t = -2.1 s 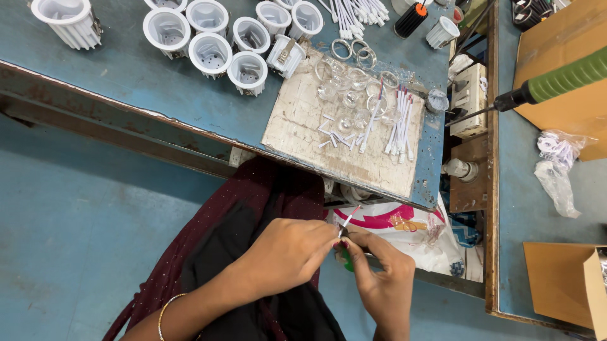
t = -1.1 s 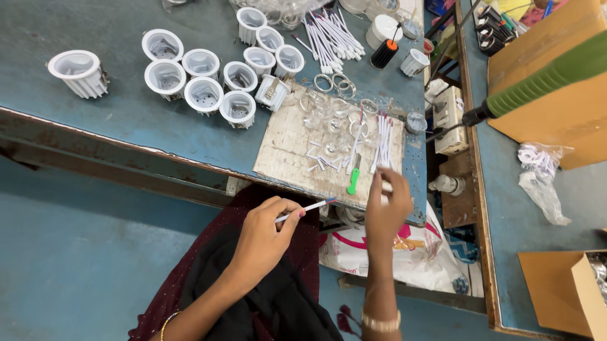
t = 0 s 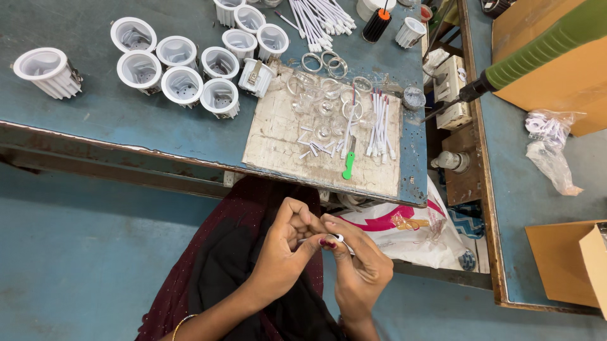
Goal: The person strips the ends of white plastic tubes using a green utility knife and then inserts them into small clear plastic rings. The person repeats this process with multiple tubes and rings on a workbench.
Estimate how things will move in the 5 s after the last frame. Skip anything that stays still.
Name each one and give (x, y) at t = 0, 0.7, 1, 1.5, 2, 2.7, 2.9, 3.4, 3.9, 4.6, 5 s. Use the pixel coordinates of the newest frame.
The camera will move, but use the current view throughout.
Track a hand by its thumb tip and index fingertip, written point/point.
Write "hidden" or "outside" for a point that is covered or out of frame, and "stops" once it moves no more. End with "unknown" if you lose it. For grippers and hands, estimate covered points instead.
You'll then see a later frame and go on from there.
short white cable with red and blue tips: (327, 238) (319, 223) (318, 226) (327, 226) (327, 228) (309, 231) (309, 236) (317, 245) (318, 252) (312, 244) (307, 240)
left hand: (325, 235)/(309, 223) (316, 227)/(320, 219) (316, 227)/(322, 223) (320, 231)/(329, 229) (321, 229)/(312, 223) (318, 234)/(321, 232) (315, 238)/(319, 237) (311, 249)/(317, 244) (314, 253)/(320, 254) (309, 244)/(312, 243) (308, 243)/(312, 239)
right hand: (331, 235)/(332, 221) (344, 227)/(349, 217) (342, 216)/(351, 208) (329, 231)/(332, 212) (330, 229)/(331, 221) (320, 238)/(324, 214) (329, 244)/(328, 224) (328, 254)/(324, 241) (333, 252)/(328, 247) (321, 247)/(324, 242) (321, 238)/(330, 237)

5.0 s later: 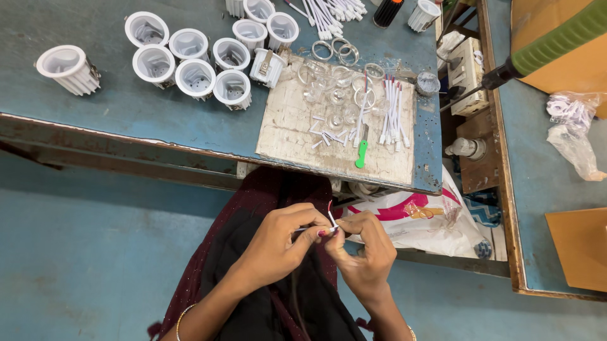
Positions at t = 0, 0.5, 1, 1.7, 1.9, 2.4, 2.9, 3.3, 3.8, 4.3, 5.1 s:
short white cable with red and blue tips: (321, 229) (311, 227) (320, 218) (271, 202) (273, 195) (300, 193) (309, 208) (305, 222) (305, 231) (297, 240) (294, 245)
left hand: (322, 231)/(325, 228) (316, 229)/(321, 230) (316, 224)/(316, 224) (273, 205)/(275, 210) (287, 194)/(287, 193) (305, 199)/(302, 201) (316, 209)/(314, 209) (319, 220)/(321, 216) (314, 232)/(314, 233) (309, 243)/(303, 244) (305, 251)/(296, 247)
right hand: (334, 227)/(344, 225) (335, 228)/(335, 219) (327, 221)/(334, 217) (400, 131)/(399, 131) (358, 136)/(356, 130) (337, 204)/(335, 191) (329, 210)/(330, 196) (333, 220)/(327, 206) (325, 236)/(323, 221) (324, 239)/(321, 233) (315, 256)/(314, 247)

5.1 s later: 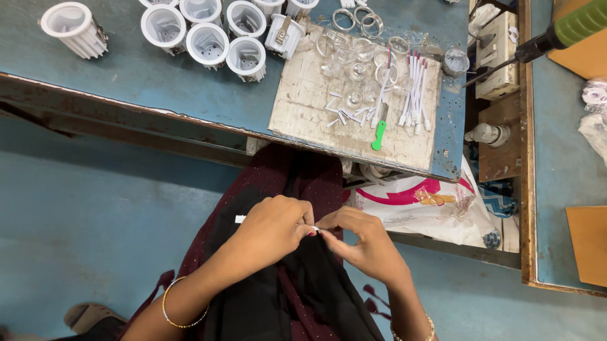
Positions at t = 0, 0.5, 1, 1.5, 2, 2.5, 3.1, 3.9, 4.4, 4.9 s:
green utility knife: (380, 131) (380, 131) (380, 131) (380, 131) (380, 131) (380, 131) (380, 131) (380, 131) (382, 129) (413, 168)
short white cable with red and blue tips: (305, 227) (309, 237) (296, 239) (271, 190) (291, 169) (312, 92) (307, 81) stops
short white cable with red and blue tips: hidden hidden hidden hidden hidden hidden hidden (303, 121) (336, 150) (342, 168)
left hand: (313, 231)/(304, 227) (305, 240)/(310, 233) (308, 257)/(305, 253) (292, 166)/(301, 163) (292, 138)/(301, 136) (162, 92)/(170, 89) (245, 108)/(251, 105) (308, 132)/(325, 126) (326, 162)/(342, 163) (335, 171)/(347, 173)
right hand: (323, 237)/(322, 228) (323, 238)/(324, 241) (324, 249)/(320, 252) (381, 125)/(377, 114) (300, 193)/(295, 202) (310, 114)/(308, 119) (411, 110)/(417, 113) (368, 137)/(371, 135) (377, 128)/(387, 129) (420, 158)/(417, 152)

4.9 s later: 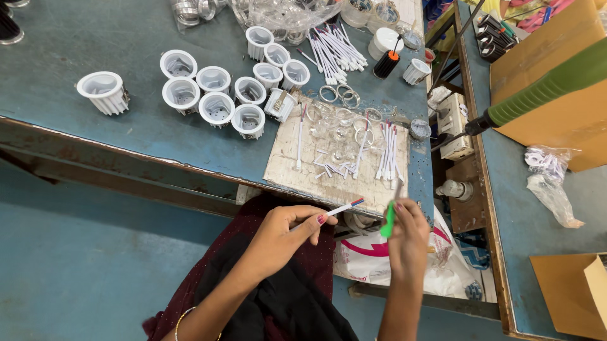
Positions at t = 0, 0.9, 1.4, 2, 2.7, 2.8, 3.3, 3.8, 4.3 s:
green utility knife: (392, 211) (347, 256) (348, 257) (348, 260) (345, 272) (346, 275) (360, 296) (360, 282) (354, 274)
short white cable with red and blue tips: (329, 214) (332, 243) (333, 243) (334, 244) (327, 258) (327, 259) (334, 272) (339, 255) (340, 248)
left hand: (324, 217)/(334, 219) (332, 246)/(331, 252) (333, 246)/(333, 252) (336, 248)/(336, 253) (338, 262)/(326, 263) (338, 263)/(327, 262) (339, 283)/(330, 274) (341, 264)/(342, 251) (340, 260)/(340, 244)
right hand: (399, 207)/(396, 202) (347, 258)/(354, 253) (349, 259)/(356, 256) (349, 260)/(356, 255) (348, 265)/(354, 262) (348, 266)/(355, 263) (359, 284)/(361, 279) (358, 270)/(364, 265) (353, 265)/(360, 259)

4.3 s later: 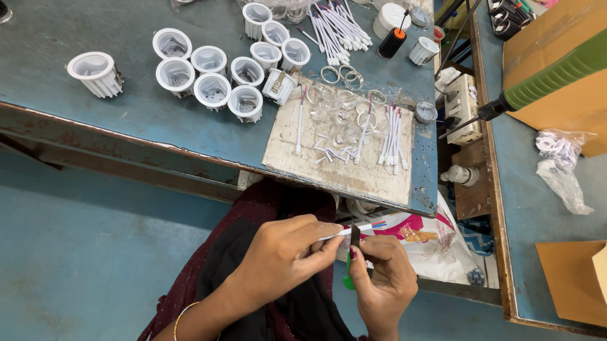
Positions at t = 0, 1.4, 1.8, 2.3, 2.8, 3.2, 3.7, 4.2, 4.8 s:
green utility knife: (352, 260) (344, 253) (342, 255) (344, 254) (364, 169) stops
short white cable with red and blue tips: (339, 234) (323, 235) (323, 236) (324, 236) (312, 187) (338, 215) (350, 234) (348, 240) (332, 233)
left hand: (339, 246)/(339, 231) (333, 240)/(333, 241) (330, 241)/(331, 243) (331, 243)/(329, 240) (306, 192)/(313, 194) (332, 217)/(340, 219) (340, 232)/(334, 217) (337, 234)/(329, 222) (332, 235)/(331, 223)
right hand: (352, 251)/(360, 245) (348, 249)/(354, 244) (346, 247)/(353, 243) (345, 243)/(349, 237) (373, 158)/(379, 152) (336, 222)/(353, 198) (348, 233)/(354, 214) (348, 235)/(350, 224) (351, 235)/(357, 220)

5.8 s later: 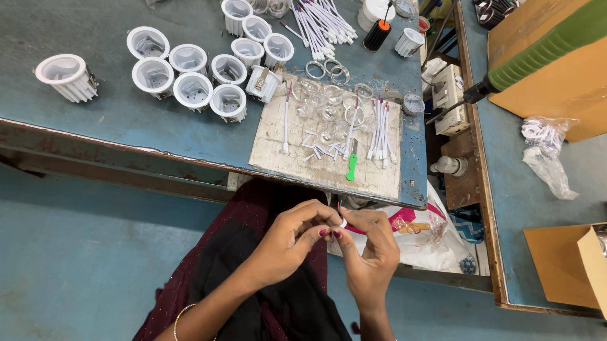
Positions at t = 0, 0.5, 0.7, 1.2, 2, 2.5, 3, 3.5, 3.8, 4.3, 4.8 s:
short white cable with red and blue tips: (337, 224) (336, 231) (336, 234) (301, 262) hidden hidden (243, 190) (281, 173) (285, 185) (283, 120) (283, 120)
left hand: (326, 230)/(335, 227) (326, 228)/(321, 221) (327, 232)/(320, 225) (306, 265)/(301, 259) (273, 308)/(263, 309) (279, 305)/(282, 302) (236, 198)/(246, 209) (279, 160)/(290, 161) (275, 158)/(290, 160) (192, 138)/(202, 130) (322, 136)/(322, 134)
right hand: (335, 230)/(344, 212) (337, 231)/(340, 225) (336, 232)/(339, 227) (316, 274)/(312, 264) (339, 303)/(342, 310) (325, 317)/(339, 300) (371, 199)/(368, 201) (325, 169)/(325, 161) (292, 209)/(292, 211) (295, 127)/(296, 126) (335, 162)/(349, 164)

